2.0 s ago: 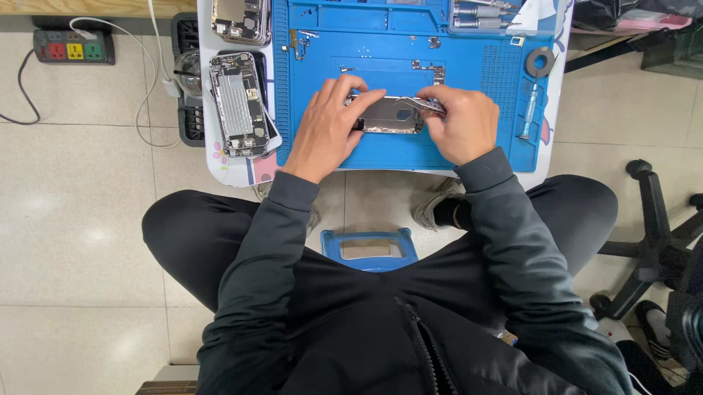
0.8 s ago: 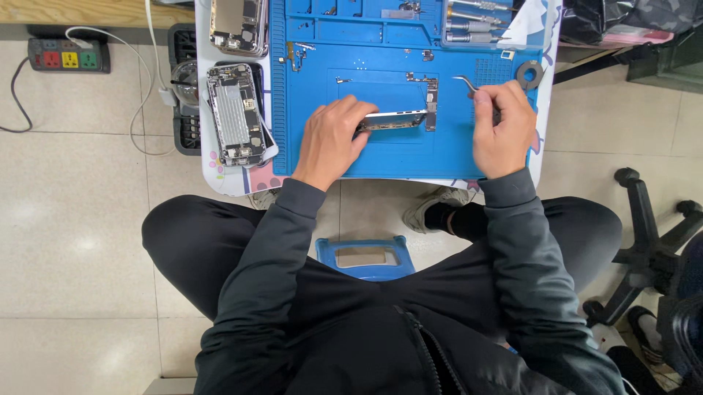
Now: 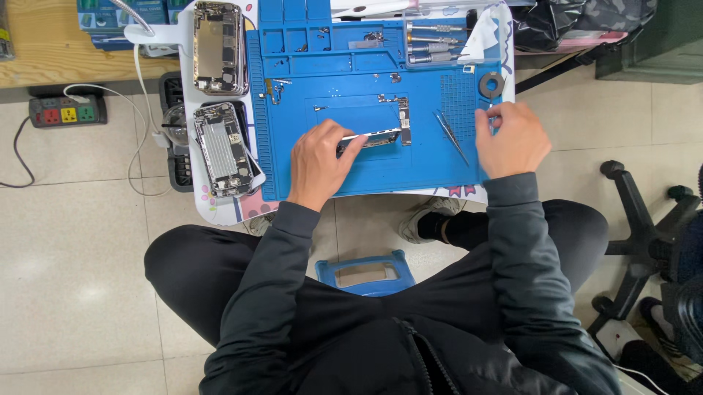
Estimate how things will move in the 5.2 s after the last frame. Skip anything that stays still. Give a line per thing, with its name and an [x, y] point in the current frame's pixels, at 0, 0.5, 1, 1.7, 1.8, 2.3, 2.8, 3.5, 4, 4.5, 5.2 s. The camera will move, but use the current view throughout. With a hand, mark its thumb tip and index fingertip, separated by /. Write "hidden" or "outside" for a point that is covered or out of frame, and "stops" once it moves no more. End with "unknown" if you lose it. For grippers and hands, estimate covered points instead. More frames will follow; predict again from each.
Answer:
light blue precision screwdriver: [493, 121] [488, 123] [486, 101] [426, 130] [439, 120] [421, 134] [408, 137] stops
left hand: [364, 137]/[352, 139] [362, 133]/[352, 143] [361, 132]/[351, 141] [363, 131]/[351, 141] [360, 132]/[349, 141] [360, 133]/[350, 141] [369, 140]/[363, 128] [382, 51]/[381, 55] [378, 48]/[376, 61] [376, 56]/[374, 63] [379, 35]/[379, 44]
right hand: [479, 115]/[489, 119] [488, 130]/[496, 137] [491, 90]/[482, 92] [470, 104]/[401, 123] [479, 101]/[410, 111] [416, 106]/[381, 112] [384, 125]/[381, 121] stops

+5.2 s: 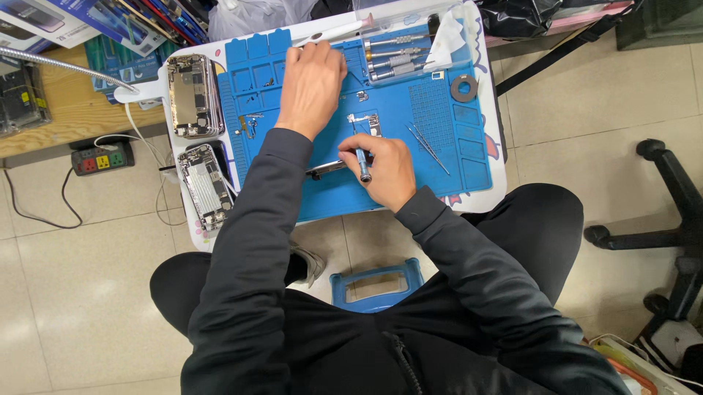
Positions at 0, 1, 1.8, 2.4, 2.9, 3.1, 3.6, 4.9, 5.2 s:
light blue precision screwdriver: [362, 163] [361, 162] [376, 128] [367, 133] [368, 134] stops
left hand: [334, 64]/[335, 73] [304, 142]/[309, 141] [308, 144]/[314, 145] [312, 144]/[317, 145] [313, 146]/[318, 145] [316, 147]/[319, 142] [323, 149]/[323, 147] stops
right hand: [340, 153]/[340, 153] [341, 153]/[336, 147] [350, 132]/[350, 130] [347, 132]/[346, 135] stops

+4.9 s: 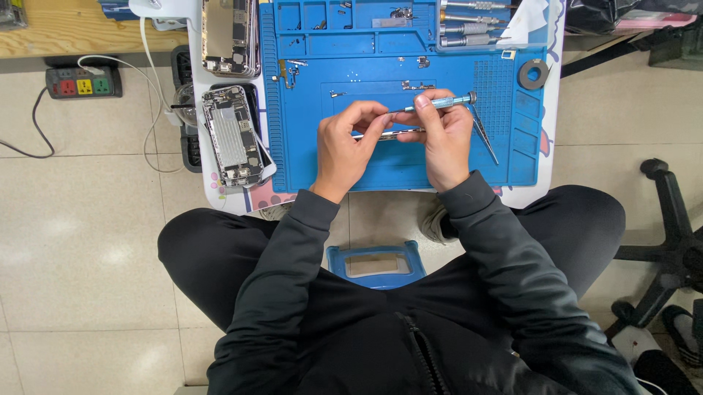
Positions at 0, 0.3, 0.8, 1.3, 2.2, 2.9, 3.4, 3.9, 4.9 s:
left hand: [386, 114]/[388, 113] [386, 113]/[388, 112] [386, 114]/[388, 113] [387, 113]/[388, 111] [388, 113]/[389, 113] [387, 114]/[389, 102] [386, 111]/[390, 108] [387, 114]/[390, 111] [368, 146]/[371, 116]

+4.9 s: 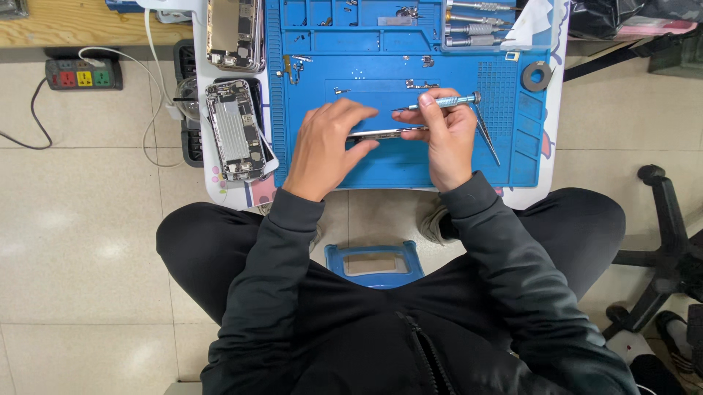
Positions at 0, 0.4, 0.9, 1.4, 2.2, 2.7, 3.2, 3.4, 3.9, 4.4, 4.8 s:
silver phone housing: [382, 135] [387, 133] [387, 132] [387, 131] [375, 128] [374, 128] [373, 128] [374, 128] [370, 126] stops
light blue precision screwdriver: [446, 102] [444, 101] [432, 111] [400, 130] [393, 120] [393, 120] [391, 122] [391, 121] [381, 124] hidden hidden
left hand: [372, 143]/[376, 113] [363, 137]/[370, 129] [360, 140]/[369, 127] [363, 137]/[370, 131] [363, 135]/[366, 132] [362, 135]/[365, 132] [362, 136]/[366, 131] [362, 136]/[367, 131] [366, 134]/[369, 129] [355, 133]/[356, 135] [362, 134]/[359, 130]
right hand: [424, 97]/[419, 102] [458, 93]/[423, 94] [436, 99]/[440, 104] [389, 122]/[399, 130] [375, 116]/[387, 124] [373, 117]/[387, 124] [374, 118]/[386, 125] [374, 118]/[385, 124] [367, 123]/[371, 120] [366, 118]/[373, 124] [371, 119]/[368, 118]

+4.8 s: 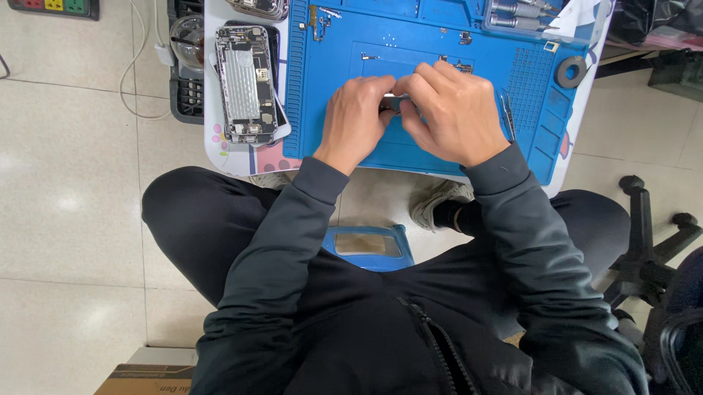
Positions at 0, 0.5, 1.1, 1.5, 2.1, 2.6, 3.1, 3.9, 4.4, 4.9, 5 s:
light blue precision screwdriver: hidden hidden hidden hidden hidden [394, 84] [399, 78] stops
left hand: [386, 109]/[386, 104] [388, 108]/[386, 103] [389, 108]/[393, 97] [388, 109]/[389, 101] [389, 108]/[397, 92] [391, 107]/[402, 75] [387, 110]/[402, 65] [389, 107]/[398, 58] [387, 110]/[401, 71] stops
right hand: [408, 93]/[404, 91] [405, 91]/[406, 90] [406, 88]/[407, 89] [398, 91]/[408, 88] [402, 87]/[403, 85] [403, 82]/[403, 75] [408, 74]/[405, 67] [400, 67]/[401, 63] [412, 73]/[403, 67] [412, 75]/[401, 69] [404, 71]/[399, 70]

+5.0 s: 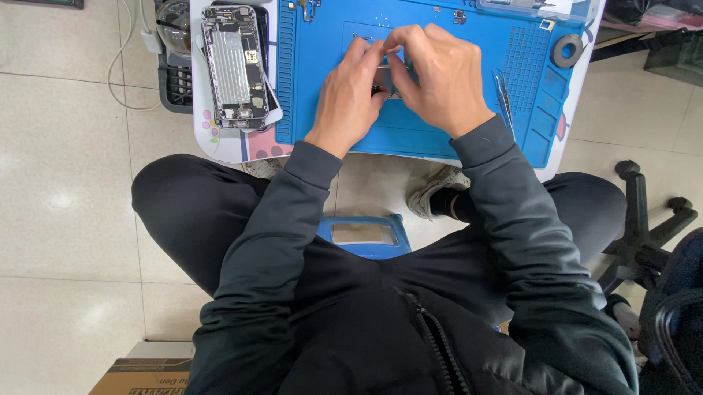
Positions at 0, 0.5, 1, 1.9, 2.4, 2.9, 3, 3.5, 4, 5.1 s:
silver phone housing: [388, 80] [388, 81] [385, 82] [385, 83] [379, 79] [382, 79] [383, 80] [381, 81] [381, 82] [411, 84]
light blue precision screwdriver: [397, 53] hidden hidden hidden hidden hidden hidden hidden hidden [473, 80]
left hand: [378, 91]/[391, 51] [380, 91]/[389, 53] [378, 90]/[385, 60] [380, 93]/[390, 61] [381, 91]/[388, 60] [382, 92]/[390, 61] [384, 90]/[388, 61] [382, 91]/[389, 67] [380, 91]/[387, 64] [375, 90]/[394, 68]
right hand: [397, 49]/[391, 47] [390, 50]/[392, 49] [387, 61]/[396, 57] [395, 59]/[408, 67] [394, 63]/[405, 59] [397, 67]/[406, 67] [399, 69]/[405, 68] [395, 58]/[408, 63] [398, 54]/[403, 63] [451, 72]/[453, 61]

